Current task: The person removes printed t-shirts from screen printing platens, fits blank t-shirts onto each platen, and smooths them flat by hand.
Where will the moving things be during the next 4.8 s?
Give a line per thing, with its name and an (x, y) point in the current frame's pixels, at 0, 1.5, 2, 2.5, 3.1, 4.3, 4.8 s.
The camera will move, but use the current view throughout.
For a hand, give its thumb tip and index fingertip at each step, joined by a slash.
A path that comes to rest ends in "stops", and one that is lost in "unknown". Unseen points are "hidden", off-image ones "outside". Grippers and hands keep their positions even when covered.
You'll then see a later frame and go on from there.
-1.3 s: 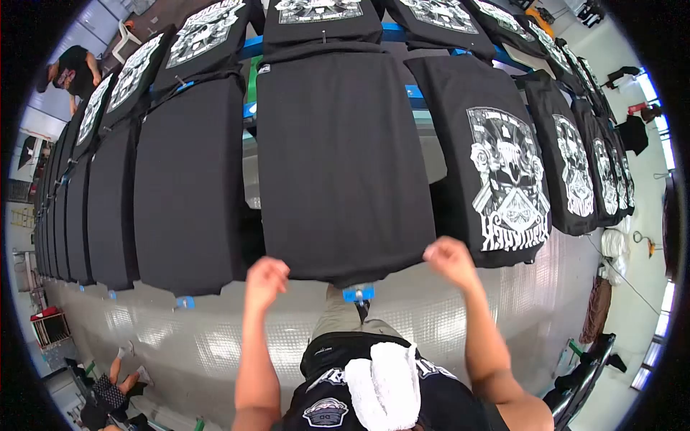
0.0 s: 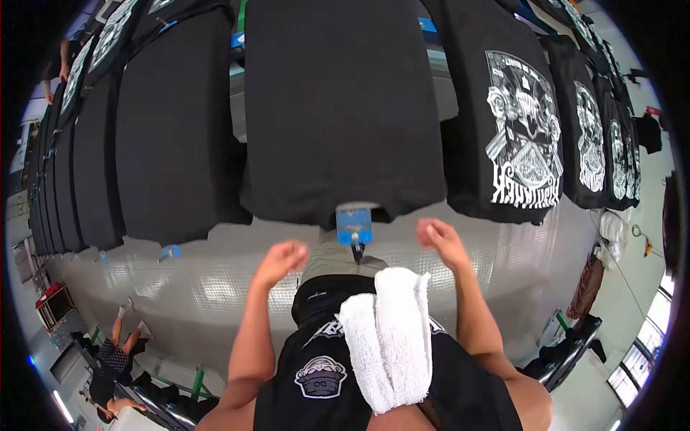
black printed t-shirt: (343, 102) (348, 135) (348, 120) (340, 114) (350, 119) (340, 84) (334, 67)
left hand: (303, 249)/(303, 254) (305, 262)/(306, 253) (310, 242)/(310, 241) (240, 209)/(246, 208) (237, 214)/(244, 213) (352, 219)/(343, 170) (250, 1)/(248, 14)
right hand: (426, 227)/(420, 226) (410, 251)/(416, 242) (401, 234)/(408, 224) (455, 180)/(444, 176) (476, 195)/(475, 189) (362, 214)/(359, 170) (413, 0)/(420, 8)

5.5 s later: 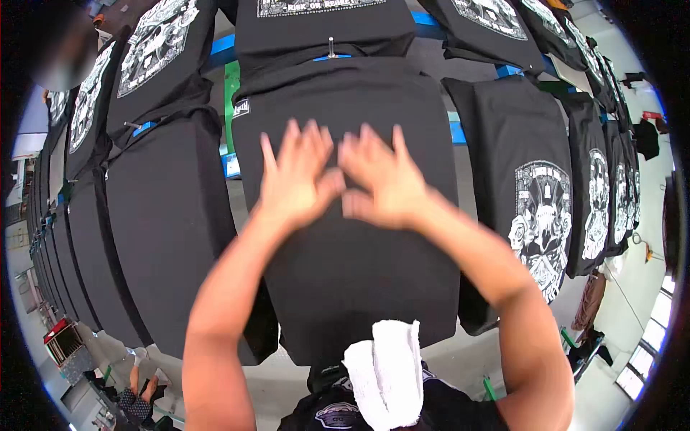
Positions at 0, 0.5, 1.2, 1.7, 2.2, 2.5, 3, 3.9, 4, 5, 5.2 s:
black printed t-shirt: (517, 194) (517, 194) (529, 250) (560, 247) (609, 287) (591, 337) (545, 348) (518, 304) (517, 293) (513, 199) (510, 186)
left hand: (342, 179)/(327, 134) (383, 351)/(378, 326) (410, 347)/(404, 329) (536, 252)/(535, 250) (615, 358)/(621, 352) (594, 387)/(600, 385) (524, 394)/(529, 389) (509, 342)/(503, 344) (503, 322)/(494, 326) (487, 99)/(482, 88) (475, 71)/(474, 62)
right hand: (350, 204)/(347, 152) (396, 362)/(390, 343) (570, 361)/(563, 353) (599, 341)/(597, 330) (622, 372)/(626, 364) (607, 384)/(618, 375) (591, 365)/(594, 362) (581, 296)/(578, 296) (577, 280)/(575, 283) (575, 123)/(575, 116) (573, 99)/(574, 92)

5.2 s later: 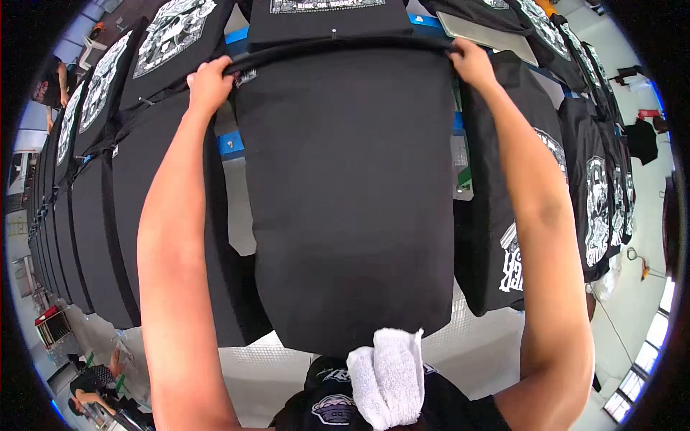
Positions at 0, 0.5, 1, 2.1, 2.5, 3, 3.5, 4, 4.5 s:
black printed t-shirt: (350, 189) (347, 183) (356, 227) (360, 254) (360, 254) (362, 254) (361, 259) (360, 250) (354, 223)
left hand: (229, 75)/(228, 66) (243, 76)/(232, 65) (318, 362)/(316, 366) (329, 361)/(328, 354) (323, 366)/(319, 357) (327, 371)/(322, 364) (327, 375)/(323, 372) (328, 371)/(324, 367) (304, 345)/(311, 331)
right hand: (449, 51)/(452, 42) (424, 54)/(433, 50) (446, 331)/(441, 332) (413, 353)/(415, 337) (414, 356)/(414, 347) (416, 356)/(417, 348) (418, 365)/(421, 357) (413, 360)/(415, 353) (430, 330)/(422, 324)

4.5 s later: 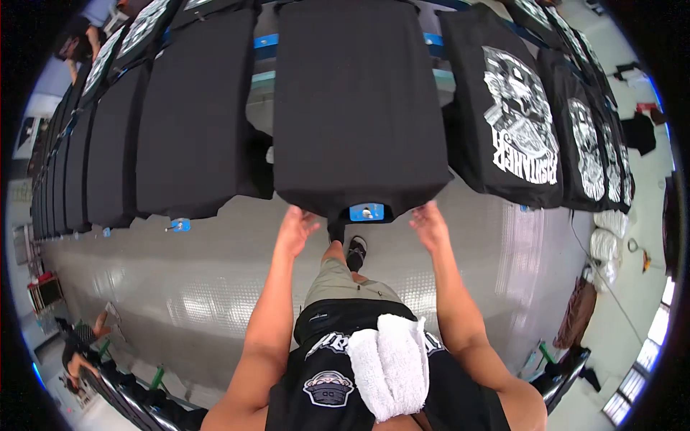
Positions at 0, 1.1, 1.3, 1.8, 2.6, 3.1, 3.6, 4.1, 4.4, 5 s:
black printed t-shirt: (356, 106) (358, 106) (352, 103) (346, 82) stops
black printed t-shirt: (505, 108) (505, 108) (505, 108) (505, 108) (505, 108) (505, 108) (532, 155) (544, 159) (599, 195) (556, 273)
left hand: (296, 206)/(306, 201) (274, 193)/(275, 187) (262, 190)/(262, 184) (362, 173)/(358, 139) (384, 47)/(376, 24) (395, 191)/(392, 150) (487, 102)/(479, 82) (591, 138)/(593, 137) (638, 235)/(642, 223) (566, 288)/(566, 277)
right hand: (430, 202)/(422, 202) (466, 180)/(461, 180) (457, 185)/(453, 190) (369, 174)/(366, 140) (385, 30)/(400, 15) (472, 207)/(470, 205) (605, 268)/(601, 253) (598, 200)/(612, 184) (646, 256)/(651, 248) (628, 292)/(630, 288)

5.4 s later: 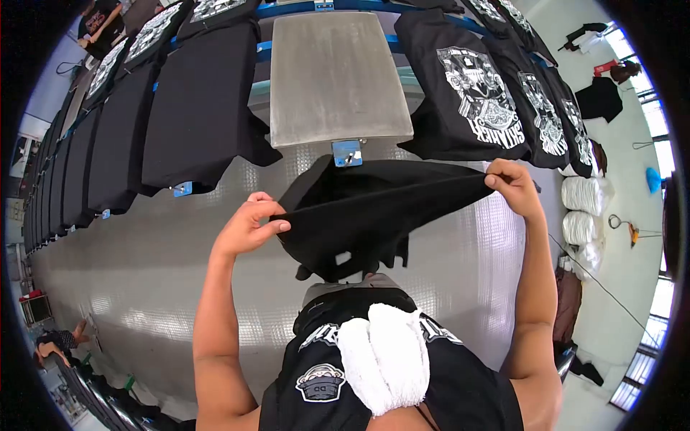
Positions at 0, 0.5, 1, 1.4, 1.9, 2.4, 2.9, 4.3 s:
black printed t-shirt: (372, 213) (343, 182) (340, 170) (338, 141) (335, 117) (333, 104) (331, 105) (336, 91)
left hand: (285, 229)/(281, 223) (268, 180)/(263, 183) (264, 108)/(265, 118) (270, 58)/(266, 67) (268, 32)/(267, 28) (265, 8)/(266, 6) (269, 13)/(268, 11) (318, 154)/(316, 151)
right hand: (486, 185)/(491, 186) (433, 158)/(433, 161) (420, 105)/(417, 110) (401, 55)/(402, 61) (389, 29)/(391, 26) (391, 4)/(390, 1) (382, 3)/(384, 2) (388, 147)/(385, 150)

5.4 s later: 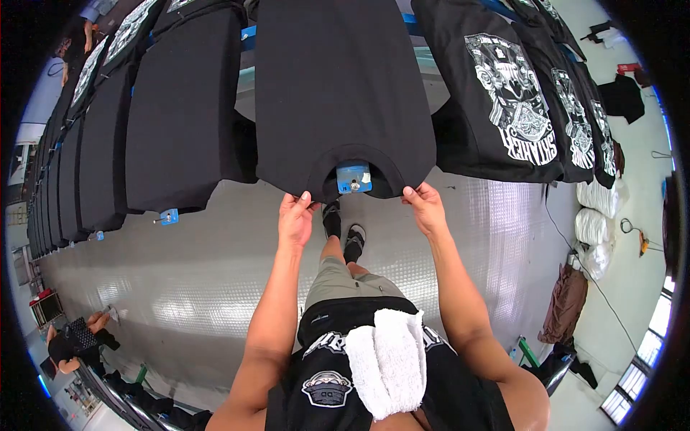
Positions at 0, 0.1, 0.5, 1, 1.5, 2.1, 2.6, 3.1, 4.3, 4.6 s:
black printed t-shirt: (343, 92) (343, 93) (342, 96) (341, 92) (340, 86) (336, 84) (336, 84) (334, 78) (344, 65) (344, 65)
left hand: (305, 193)/(304, 182) (306, 196)/(304, 185) (309, 207)/(308, 197) (314, 198)/(313, 198) (255, 164)/(268, 167) (332, 140)/(328, 115) (301, 83)/(294, 72) (250, 26)/(245, 38) (358, 160)/(352, 127) (376, 153)/(366, 121)
right hand: (405, 188)/(406, 190) (405, 190)/(405, 191) (404, 201)/(404, 201) (397, 190)/(400, 197) (436, 149)/(428, 154) (385, 130)/(395, 103) (390, 72)/(397, 58) (410, 28)/(415, 37) (431, 191)/(426, 182) (519, 176)/(508, 184)

